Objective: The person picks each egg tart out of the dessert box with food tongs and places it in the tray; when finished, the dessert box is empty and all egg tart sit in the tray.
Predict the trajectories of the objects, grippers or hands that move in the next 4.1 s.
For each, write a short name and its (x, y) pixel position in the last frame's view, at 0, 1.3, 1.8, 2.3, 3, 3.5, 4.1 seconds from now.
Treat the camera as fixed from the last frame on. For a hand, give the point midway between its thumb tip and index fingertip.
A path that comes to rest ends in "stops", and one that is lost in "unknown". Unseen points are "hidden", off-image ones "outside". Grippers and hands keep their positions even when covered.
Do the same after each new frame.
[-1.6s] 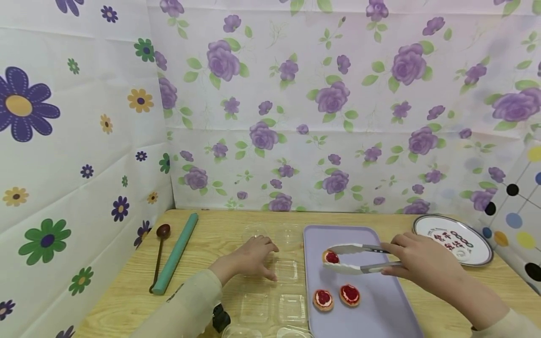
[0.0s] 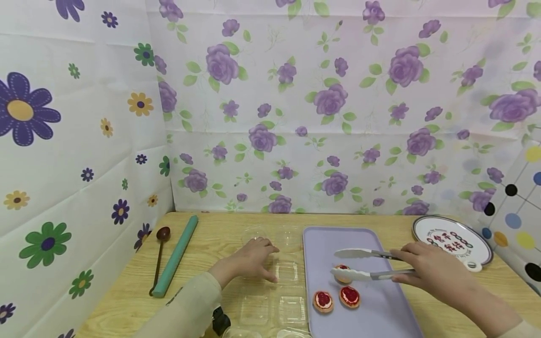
metal food tongs with white tips: (385, 266) (380, 251) (361, 244) (338, 243) (308, 249) (292, 253) (283, 255)
left hand: (276, 262) (254, 254) (244, 257) (240, 261) (241, 262) unknown
right hand: (384, 264) (380, 251) (358, 243) (335, 242) (307, 247) (292, 251) (283, 254)

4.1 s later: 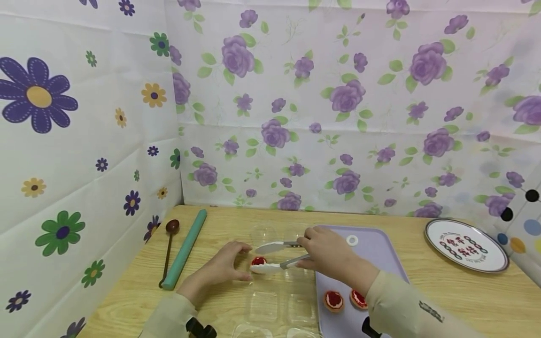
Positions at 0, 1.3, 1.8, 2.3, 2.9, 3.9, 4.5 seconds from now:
metal food tongs with white tips: (295, 253) (295, 253) (296, 253) (303, 248) (324, 244) (366, 258) (375, 270)
egg tart with red topping: (260, 264) (262, 263) (263, 263) (265, 253) (277, 244) (312, 250) (326, 261)
right hand: (295, 252) (297, 255) (298, 254) (303, 248) (323, 245) (362, 259) (374, 271)

